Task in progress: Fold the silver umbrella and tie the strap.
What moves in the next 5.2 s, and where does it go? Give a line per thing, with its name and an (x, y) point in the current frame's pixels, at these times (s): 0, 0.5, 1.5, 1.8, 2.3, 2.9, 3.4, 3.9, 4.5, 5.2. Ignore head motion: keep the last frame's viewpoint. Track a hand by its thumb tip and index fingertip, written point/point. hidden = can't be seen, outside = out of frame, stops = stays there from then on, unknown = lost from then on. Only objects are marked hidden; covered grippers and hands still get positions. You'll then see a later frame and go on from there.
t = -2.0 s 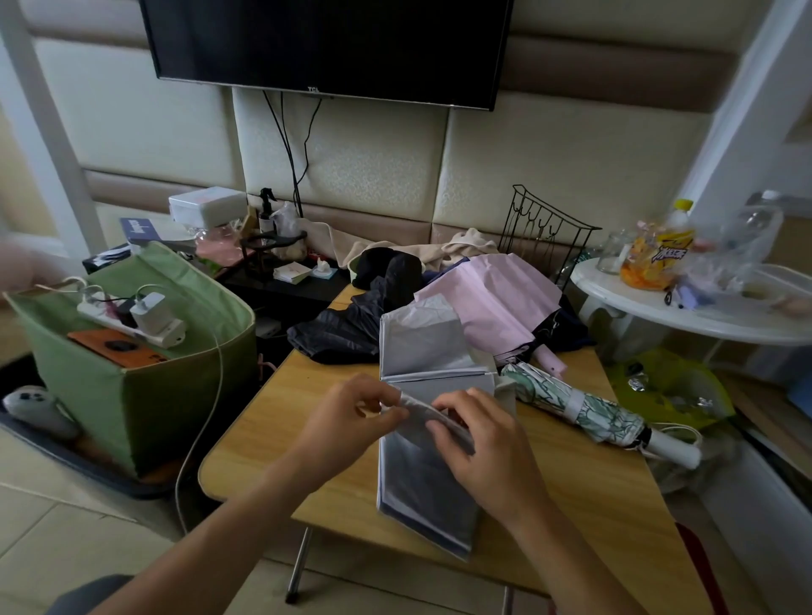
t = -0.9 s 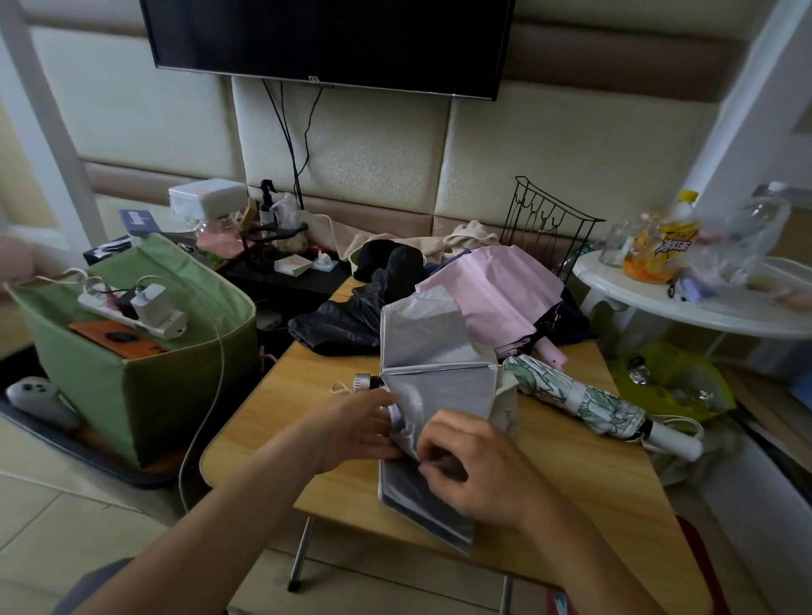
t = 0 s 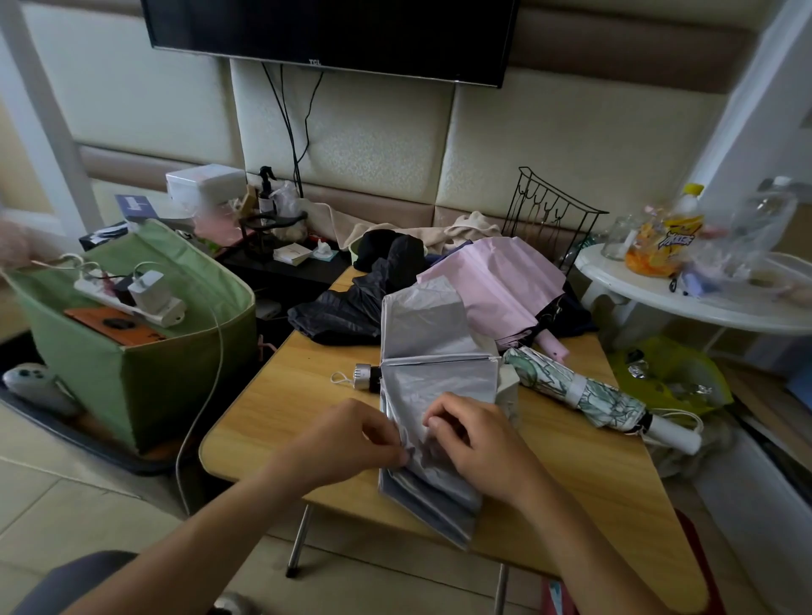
left hand: (411, 454)/(396, 457) (412, 452)/(402, 462) (393, 465)/(373, 475) (393, 467)/(374, 478) (393, 466)/(377, 480) (399, 460)/(374, 462) (453, 481)/(452, 419) (460, 493)/(463, 423) stops
right hand: (432, 418)/(430, 430) (421, 433)/(425, 434) (470, 490)/(479, 500) (501, 411)/(491, 418) (494, 376)/(488, 402) (450, 502)/(488, 511) (481, 425)/(493, 458) (511, 380)/(508, 402) (463, 391)/(457, 396) (461, 343)/(484, 324)

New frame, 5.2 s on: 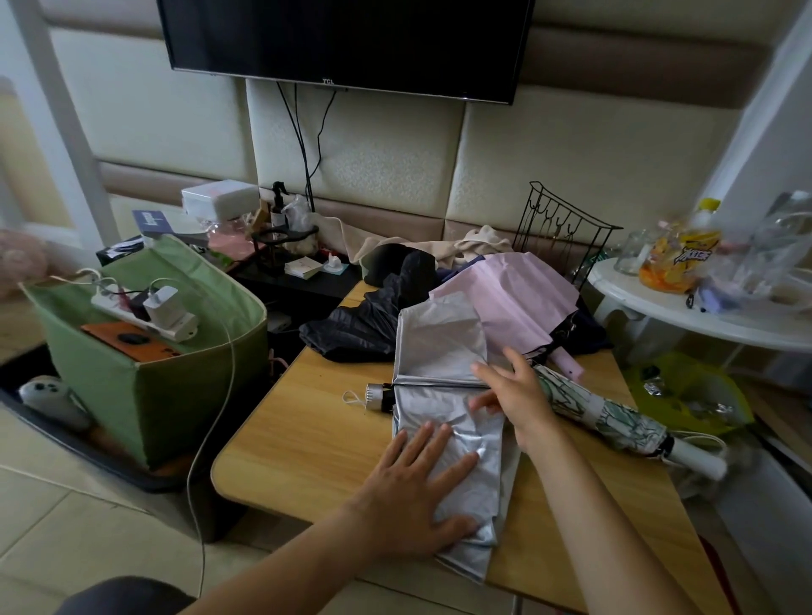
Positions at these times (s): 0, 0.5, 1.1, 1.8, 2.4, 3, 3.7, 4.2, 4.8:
silver folding umbrella: (444, 412) (456, 421) (459, 426) (461, 431) (459, 434) (457, 437) (457, 425) stops
left hand: (475, 517)/(477, 445) (475, 513)/(477, 446) (425, 413)/(427, 386) (446, 436)/(427, 443) (437, 464)/(421, 490) (430, 442)/(401, 466) (470, 507)/(461, 443) (480, 537)/(480, 444) (461, 522)/(438, 425)
right hand: (474, 362)/(497, 342) (472, 451)/(476, 442) (493, 463)/(494, 465) (510, 443)/(510, 452) (495, 488)/(511, 500) (488, 489)/(508, 534) (509, 433)/(511, 445) (475, 419)/(473, 398) (442, 466)/(468, 403)

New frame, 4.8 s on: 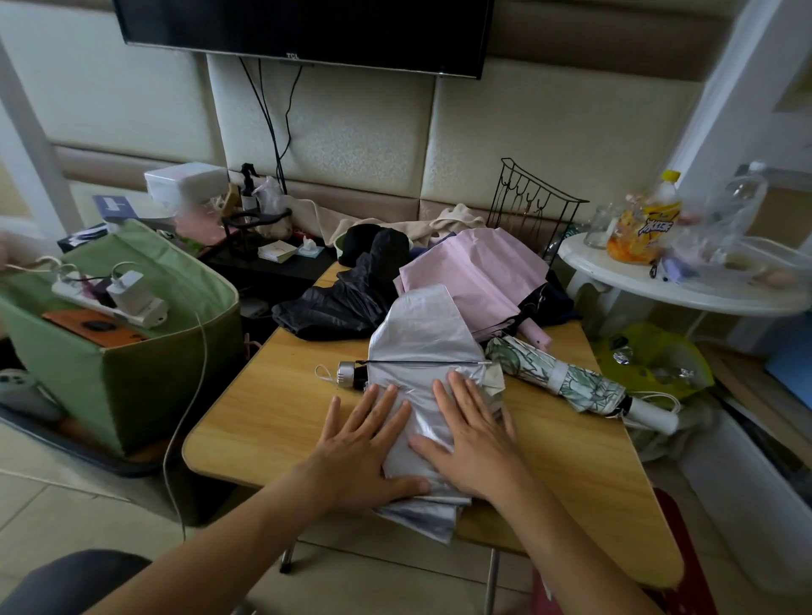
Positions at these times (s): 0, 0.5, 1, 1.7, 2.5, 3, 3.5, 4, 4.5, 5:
silver folding umbrella: (421, 396) (426, 399) (427, 406) (423, 419) (424, 421) (422, 425) (421, 429) (422, 431) (419, 428) (425, 412)
left hand: (429, 482)/(409, 395) (432, 491)/(409, 395) (431, 488)/(408, 395) (386, 395)/(395, 375) (397, 377)/(395, 401) (397, 381)/(392, 406) (405, 402)/(375, 434) (404, 393)/(384, 419) (354, 382)/(370, 368) (351, 377)/(365, 372)
right hand: (412, 433)/(438, 374) (431, 346)/(465, 308) (450, 359)/(447, 336) (439, 436)/(455, 417) (468, 399)/(470, 394) (463, 412)/(459, 414) (459, 402)/(460, 422) (464, 413)/(467, 426) (456, 445)/(449, 424) (479, 388)/(500, 382)

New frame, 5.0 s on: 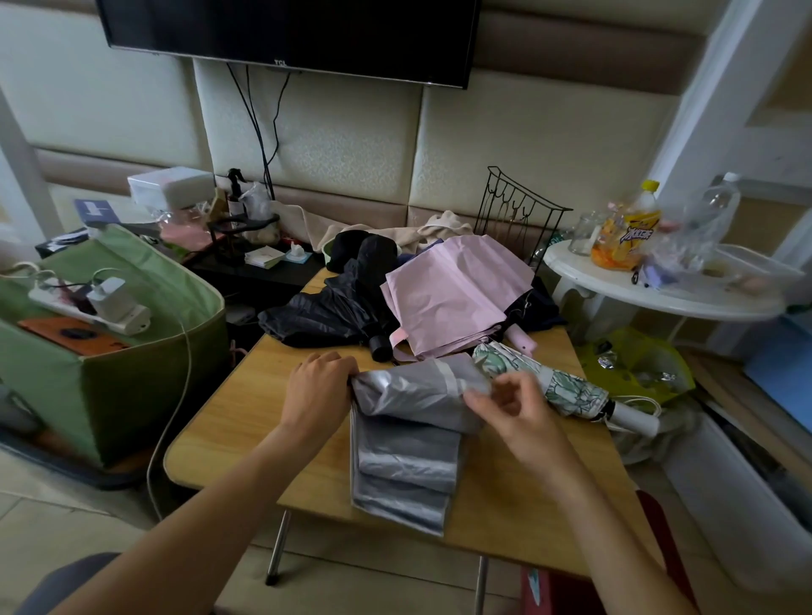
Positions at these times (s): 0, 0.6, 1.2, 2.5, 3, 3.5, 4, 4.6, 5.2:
silver folding umbrella: (412, 418) (386, 429) (393, 427) (399, 430) (405, 428) (403, 427) (401, 429) (405, 433) (406, 435)
left hand: (338, 384)/(352, 379) (343, 385)/(358, 372) (351, 384)/(357, 365) (387, 380)/(383, 380) (385, 392)/(366, 382) (382, 399)/(364, 383) (384, 400)/(365, 382) (383, 443)/(394, 419) (391, 525)/(396, 449)
right hand: (465, 394)/(487, 388) (389, 414)/(390, 413) (394, 406)/(411, 393) (424, 391)/(424, 389) (420, 393)/(442, 391) (453, 368)/(432, 397) (410, 410)/(417, 399) (432, 443)/(430, 432) (411, 459)/(422, 465)

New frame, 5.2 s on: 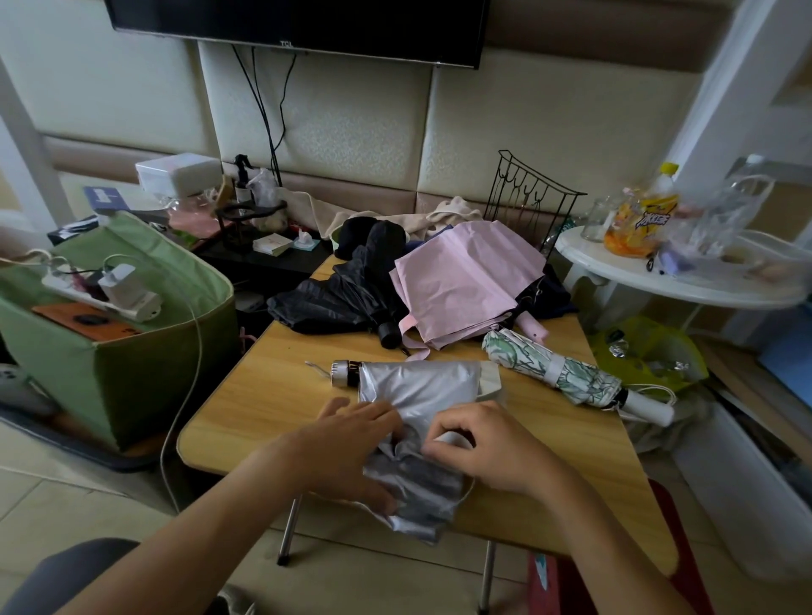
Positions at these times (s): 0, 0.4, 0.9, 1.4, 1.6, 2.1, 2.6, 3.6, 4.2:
silver folding umbrella: (416, 421) (416, 418) (415, 426) (414, 427) (414, 424) (416, 435) (432, 404) (442, 374) (443, 374)
left hand: (401, 510)/(406, 435) (402, 510)/(414, 427) (401, 410)/(410, 397) (405, 369)/(405, 368) (406, 390)/(406, 369) (402, 395)/(408, 376) (431, 378)/(418, 344) (421, 360)/(417, 348) (428, 372)/(403, 346)
right hand: (422, 445)/(432, 451) (420, 421)/(437, 454) (435, 374)/(428, 409) (417, 401)/(431, 368) (418, 399)/(430, 366) (431, 390)/(435, 379) (445, 369)/(447, 347) (454, 377)/(464, 358) (454, 376)/(479, 355)

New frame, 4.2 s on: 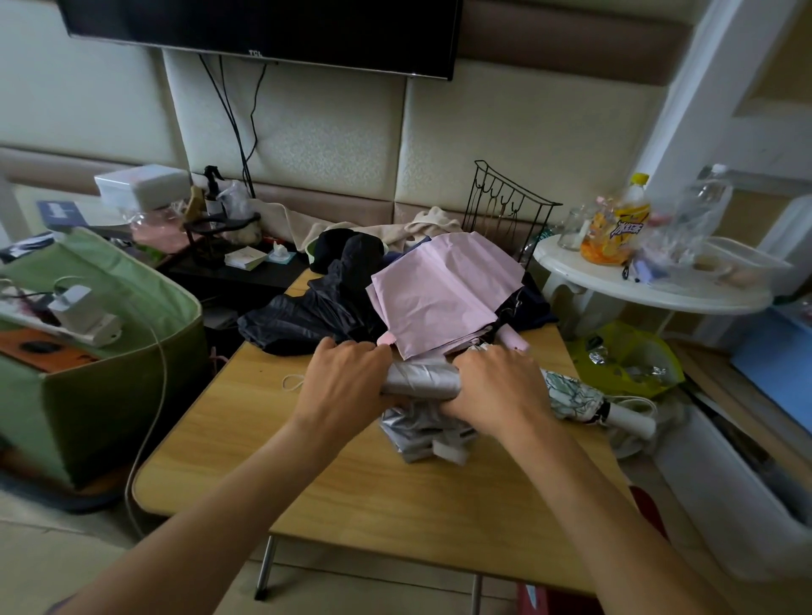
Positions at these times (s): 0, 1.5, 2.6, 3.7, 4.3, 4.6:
silver folding umbrella: (422, 396) (400, 375) (429, 417) (416, 424) (404, 455) (405, 477)
left hand: (408, 394)/(380, 368) (383, 389)/(345, 402) (406, 415)/(402, 372) (409, 361)/(395, 352) (370, 405)/(314, 431) (404, 440)/(392, 419)
right hand: (435, 397)/(460, 375) (431, 377)/(437, 391) (420, 412)/(426, 380) (427, 385)/(419, 387) (413, 434)/(431, 425) (413, 456)/(407, 432)

